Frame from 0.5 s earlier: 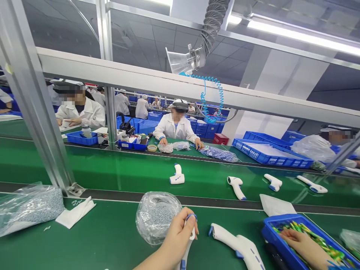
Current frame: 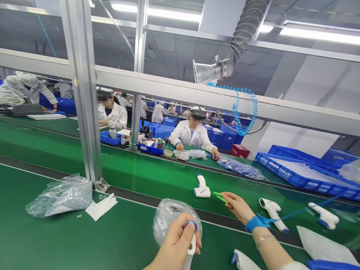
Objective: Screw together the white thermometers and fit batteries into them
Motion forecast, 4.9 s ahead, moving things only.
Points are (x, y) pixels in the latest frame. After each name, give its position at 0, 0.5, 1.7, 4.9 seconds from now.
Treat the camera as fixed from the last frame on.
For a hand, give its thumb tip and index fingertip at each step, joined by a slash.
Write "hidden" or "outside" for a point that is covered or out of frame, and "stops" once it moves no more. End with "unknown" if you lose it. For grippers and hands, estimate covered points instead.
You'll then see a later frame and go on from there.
white thermometer with blue trim: (190, 249) (161, 223) (189, 261) (248, 200)
white thermometer with blue trim: (246, 262) hidden hidden outside
white thermometer with blue trim: (202, 188) (205, 196) outside outside
pair of green batteries: (221, 197) (207, 200) (194, 242) hidden
left hand: (193, 218)/(195, 230) (166, 204)/(169, 218) (187, 230)/(195, 221) (233, 250)/(238, 254)
right hand: (222, 193)/(223, 194) (202, 192)/(205, 197) (201, 246)/(193, 249) unknown

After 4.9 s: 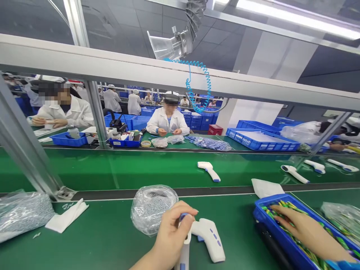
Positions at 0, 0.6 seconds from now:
left hand: (194, 216)/(199, 217) (180, 207)/(189, 197)

